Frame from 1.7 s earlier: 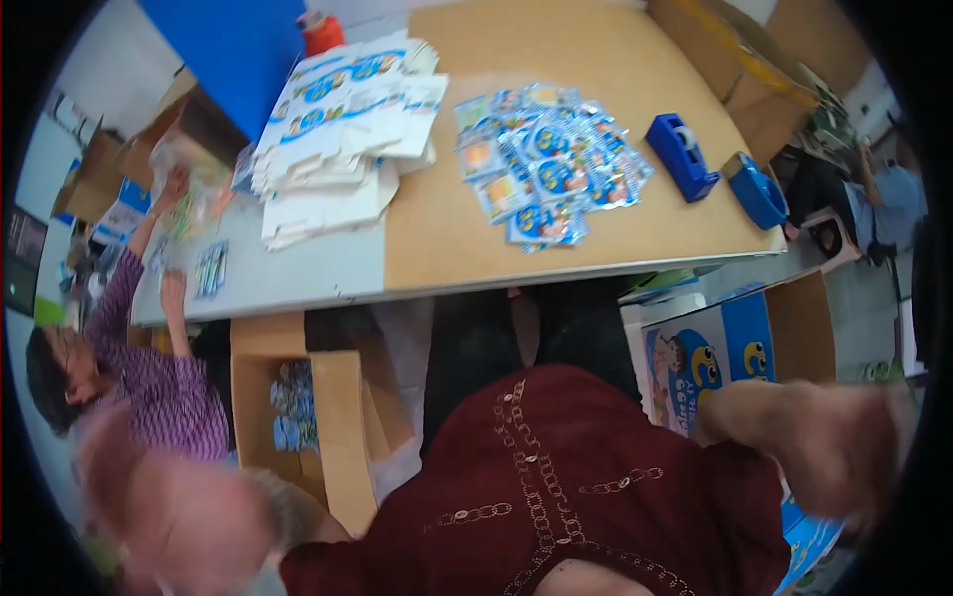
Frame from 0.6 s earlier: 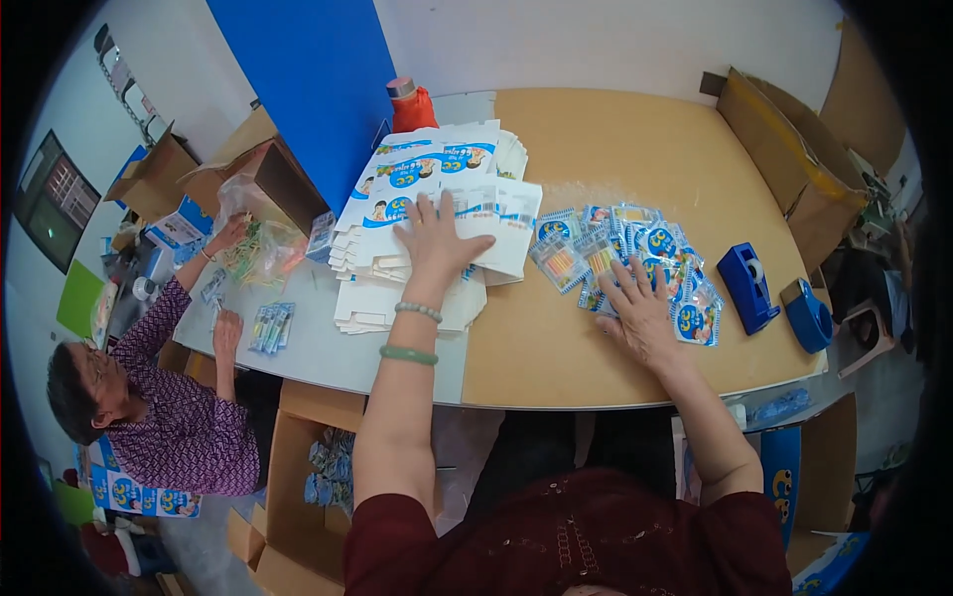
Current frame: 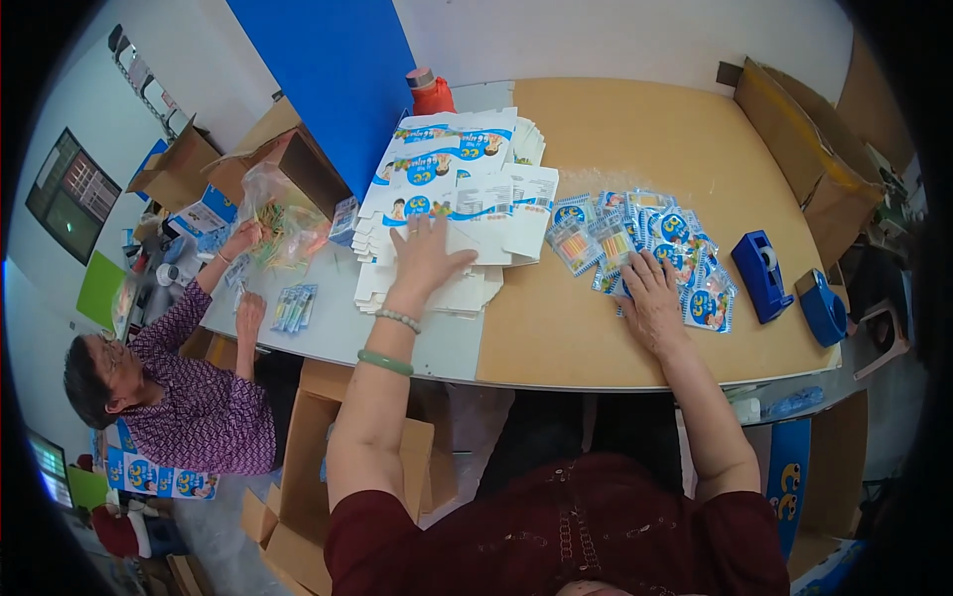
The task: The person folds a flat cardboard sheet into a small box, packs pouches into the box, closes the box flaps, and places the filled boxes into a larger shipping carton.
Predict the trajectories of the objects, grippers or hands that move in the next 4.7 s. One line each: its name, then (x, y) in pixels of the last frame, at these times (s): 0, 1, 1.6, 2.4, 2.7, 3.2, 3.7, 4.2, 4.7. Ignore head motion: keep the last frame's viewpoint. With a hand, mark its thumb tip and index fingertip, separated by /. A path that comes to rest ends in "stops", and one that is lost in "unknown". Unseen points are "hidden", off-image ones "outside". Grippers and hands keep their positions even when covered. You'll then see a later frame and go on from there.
white and blue printed folding box: (444, 221) (483, 241) (305, 305) (461, 349) (512, 406) (539, 390) (540, 429) (552, 329) (568, 350)
left hand: (472, 254)/(441, 210) (505, 283)/(494, 234) (302, 345)/(286, 325) (425, 344)/(431, 327) (453, 379)/(479, 352) (478, 387)/(470, 365) (502, 406)/(500, 394) (482, 379)/(482, 372) (528, 388)/(524, 385)
right hand: (624, 300)/(627, 268) (588, 232)/(605, 220) (515, 146)/(509, 147) (574, 331)/(574, 291) (559, 433)/(538, 428) (598, 372)/(597, 340) (556, 442)/(548, 410) (601, 380)/(600, 367) (610, 381)/(607, 372)

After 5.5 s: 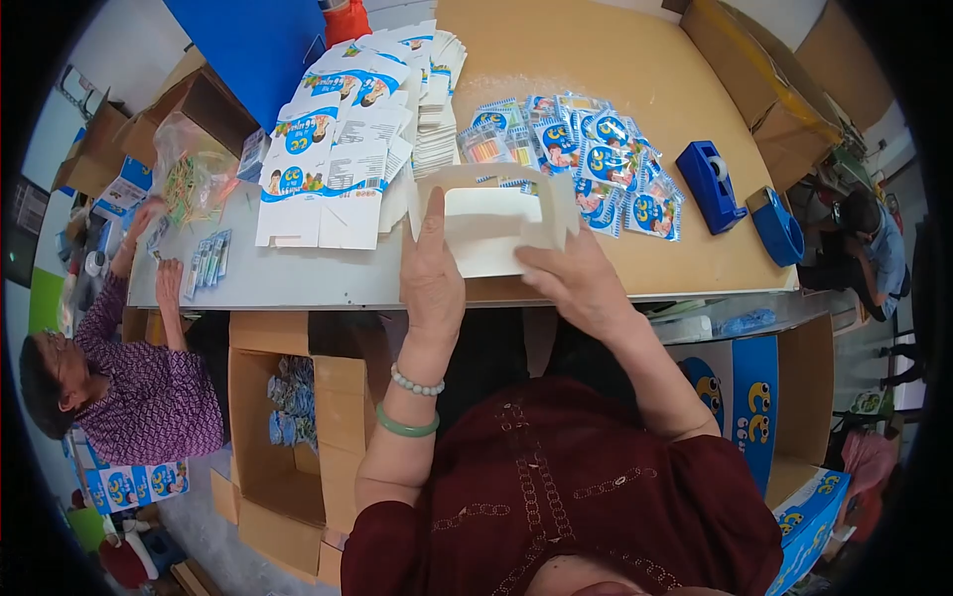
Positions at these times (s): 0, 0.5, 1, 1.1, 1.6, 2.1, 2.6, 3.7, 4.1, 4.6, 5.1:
white and blue printed folding box: (491, 223) (493, 199) (486, 223) (485, 222) (485, 227) (522, 273) (472, 250) (411, 210) stops
stack of blue candy pouches: hidden hidden hidden hidden hidden hidden hidden (594, 184) (592, 197) (582, 210) (560, 250)
left hand: (448, 243)/(444, 205) (443, 258)/(461, 223) (430, 198)/(431, 179) (435, 196)/(432, 177) (445, 196)/(441, 176) (471, 255)/(465, 231) (484, 344)/(479, 307) (564, 284)/(556, 258) (588, 200)/(585, 200) (569, 234)/(564, 226) (561, 235)/(566, 221)
right hand: (546, 267)/(546, 234) (535, 200)/(531, 164) (531, 215)/(506, 175) (532, 218)/(510, 192) (505, 217)/(493, 170) (593, 255)/(578, 256) (544, 279)/(539, 238) (610, 184)/(621, 172) (603, 196)/(611, 189) (587, 226)/(613, 206) (578, 237)/(578, 241)

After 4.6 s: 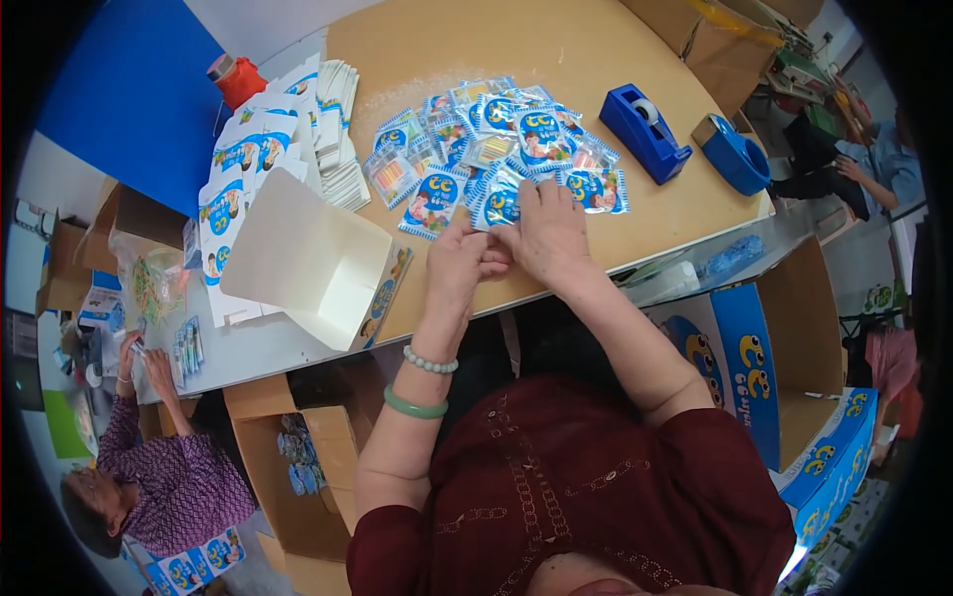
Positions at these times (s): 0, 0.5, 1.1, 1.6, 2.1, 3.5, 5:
stack of blue candy pouches: (503, 203) (487, 254) (456, 279) (459, 271) (481, 259) (455, 241) (456, 264)
left hand: (496, 233)/(490, 225) (482, 240)/(485, 222) (447, 266)/(450, 249) (451, 261)/(455, 238) (469, 244)/(477, 229) (449, 236)/(446, 219) (445, 242)/(450, 230)
right hand: (514, 218)/(536, 188) (501, 236)/(506, 238) (449, 188)/(446, 178) (517, 191)/(515, 175) (568, 190)/(580, 175) (505, 113)/(521, 96) (589, 167)/(583, 152)

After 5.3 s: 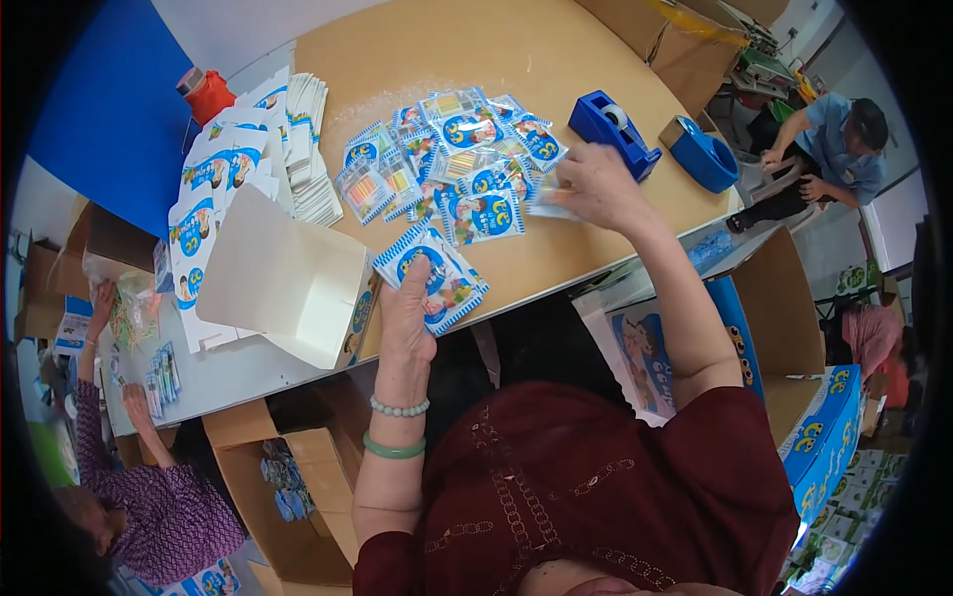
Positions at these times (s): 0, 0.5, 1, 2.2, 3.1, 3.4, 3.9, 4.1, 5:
stack of blue candy pouches: (432, 277) (428, 281) (420, 273) (439, 282) (438, 281) (442, 284) (434, 285) (440, 282) (446, 296)
small bunch of blue candy pouches: hidden hidden hidden (476, 144) (493, 94) (469, 88) (480, 122) (465, 96) (559, 177)
left hand: (425, 257)/(425, 243) (423, 260)/(422, 246) (427, 262)/(423, 244) (441, 272)/(437, 252) (442, 274)/(440, 254) (442, 278)/(440, 255) (436, 278)/(435, 258) (443, 278)/(441, 255) (447, 286)/(444, 263)
right hand: (566, 187)/(568, 172) (484, 232)/(496, 210) (437, 282)/(451, 252) (481, 148)/(487, 129) (494, 95)/(480, 84) (470, 99)/(456, 88) (480, 127)/(474, 109) (456, 101)/(452, 89) (563, 156)/(538, 149)

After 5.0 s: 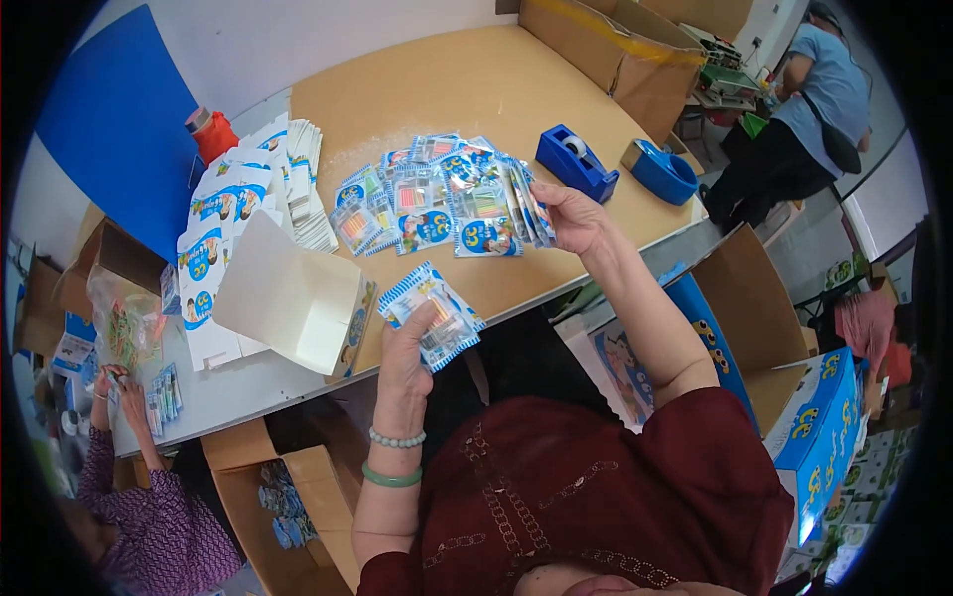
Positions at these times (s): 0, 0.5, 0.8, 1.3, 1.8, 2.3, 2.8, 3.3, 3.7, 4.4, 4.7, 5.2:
white and blue printed folding box: (301, 298) (301, 298) (301, 298) (301, 298) (301, 298) (301, 298) (301, 298) (301, 298) (301, 298) (302, 307) (279, 340) (300, 318)
stack of blue candy pouches: (432, 314) (424, 335) (423, 350) (428, 316) (441, 306) (300, 282) (328, 308) (325, 322) (332, 321) (331, 323) (307, 360) (327, 339)
small bunch of blue candy pouches: (527, 204) (558, 226) (495, 244) (494, 268) (460, 294) (307, 268) (339, 302) (332, 310) (337, 312) (346, 301) (322, 340) (345, 323)
left hand: (432, 304)/(429, 286) (425, 325)/(420, 308) (424, 339)/(416, 318) (434, 301)/(418, 281) (454, 302)/(427, 277) (298, 276)/(275, 265) (325, 307)/(308, 306) (323, 305)/(324, 306) (316, 334)/(300, 321) (316, 365)/(298, 351) (287, 370)/(264, 352) (285, 347)/(267, 337)
right hand: (528, 185)/(508, 181) (571, 236)/(568, 220) (495, 248)/(493, 227) (481, 274)/(475, 239) (448, 296)/(443, 270) (300, 274)/(293, 264) (337, 312)/(343, 299) (334, 318)/(326, 307) (357, 324)/(350, 317) (352, 283)/(346, 263) (329, 342)/(329, 325) (366, 225)/(363, 197)

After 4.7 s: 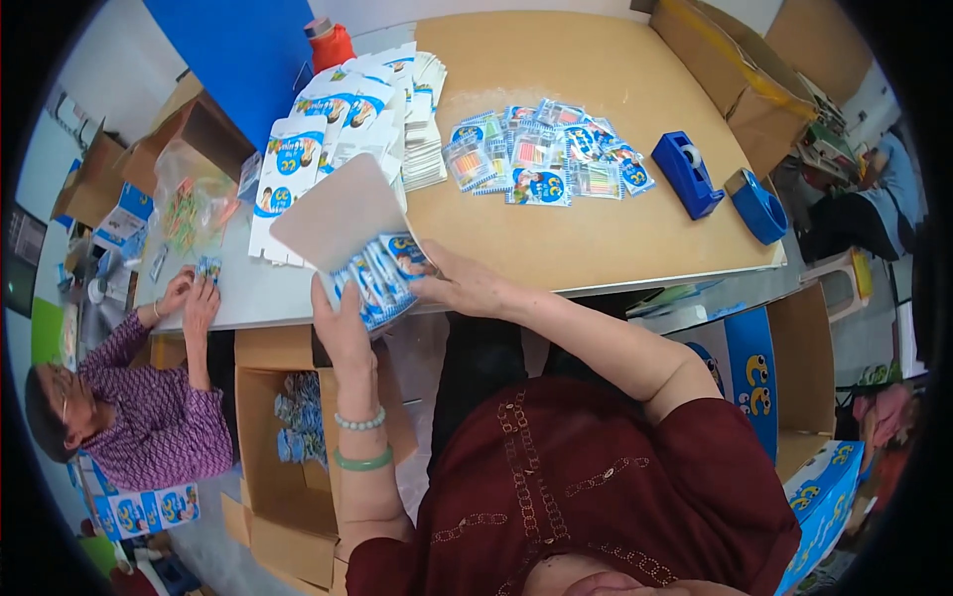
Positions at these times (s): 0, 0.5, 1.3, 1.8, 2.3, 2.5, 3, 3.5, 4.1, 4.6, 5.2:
white and blue printed folding box: (362, 250) (389, 235) stops
stack of blue candy pouches: (381, 279) (407, 265) stops
small bunch of blue candy pouches: (402, 264) (429, 254) stops
stack of blue candy pouches: hidden (481, 159) (553, 233) (536, 248) (498, 299) (506, 296) (523, 264) (523, 265) (524, 265) (535, 244) (510, 253)
left hand: (361, 282)/(340, 259) (365, 259)/(347, 246) (531, 264)/(521, 262) (532, 246)/(535, 236) (502, 299)/(502, 282) (515, 291)/(511, 271) (524, 250)/(531, 237) (526, 249)/(529, 244) (525, 251)/(529, 246) (536, 227)/(540, 218) (512, 243)/(512, 228)
right hand: (418, 265)/(417, 250) (474, 167)/(477, 140) (564, 246)/(574, 223) (565, 244)/(557, 244) (501, 230)/(516, 213) (567, 239)/(579, 215) (547, 251)/(538, 236) (586, 186)/(603, 167) (627, 202)/(623, 186) (580, 223)/(571, 216) (550, 160)/(545, 146)

